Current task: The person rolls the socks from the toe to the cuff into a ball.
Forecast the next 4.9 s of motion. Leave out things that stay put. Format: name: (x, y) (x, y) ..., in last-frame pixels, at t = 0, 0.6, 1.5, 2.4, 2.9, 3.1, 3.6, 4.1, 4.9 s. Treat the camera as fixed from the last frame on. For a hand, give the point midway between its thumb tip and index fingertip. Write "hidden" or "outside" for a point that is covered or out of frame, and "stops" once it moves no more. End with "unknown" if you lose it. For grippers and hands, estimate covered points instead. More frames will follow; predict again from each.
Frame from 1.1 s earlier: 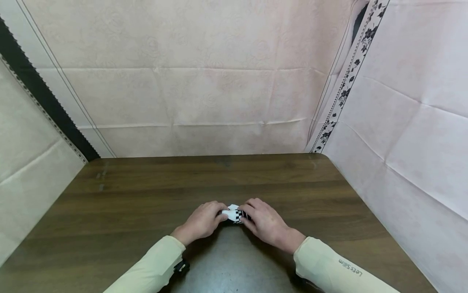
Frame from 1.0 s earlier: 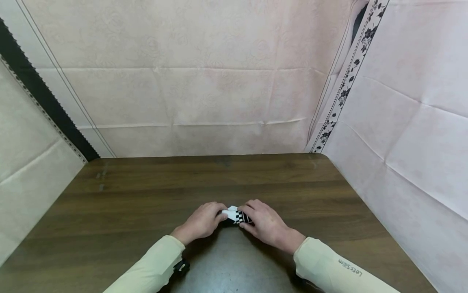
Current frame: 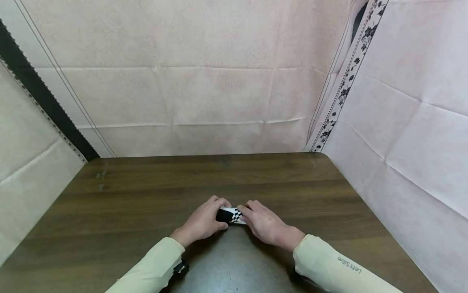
left hand: (228, 217) (226, 217) (228, 219) (228, 219) (231, 226) (231, 227) (230, 224) (230, 221) (225, 220)

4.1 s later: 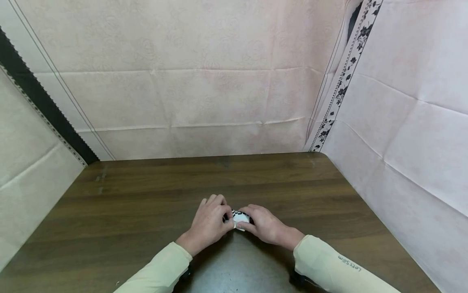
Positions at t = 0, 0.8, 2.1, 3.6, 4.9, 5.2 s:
black and white patterned socks: (236, 220) (236, 218) (236, 206) (230, 199) (226, 207) (227, 209)
left hand: (229, 222) (224, 220) (230, 217) (220, 200) stops
right hand: (235, 220) (235, 219) (241, 202) (239, 199) (236, 207) (234, 208)

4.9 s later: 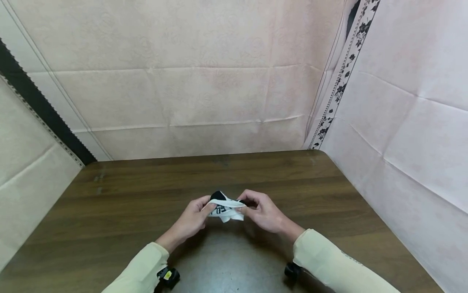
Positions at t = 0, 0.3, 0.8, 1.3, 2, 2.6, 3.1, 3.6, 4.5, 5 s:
right hand: (235, 207) (234, 208) (234, 204) (234, 205) (230, 204) (230, 201) (231, 201) (232, 198) (238, 194) (242, 191)

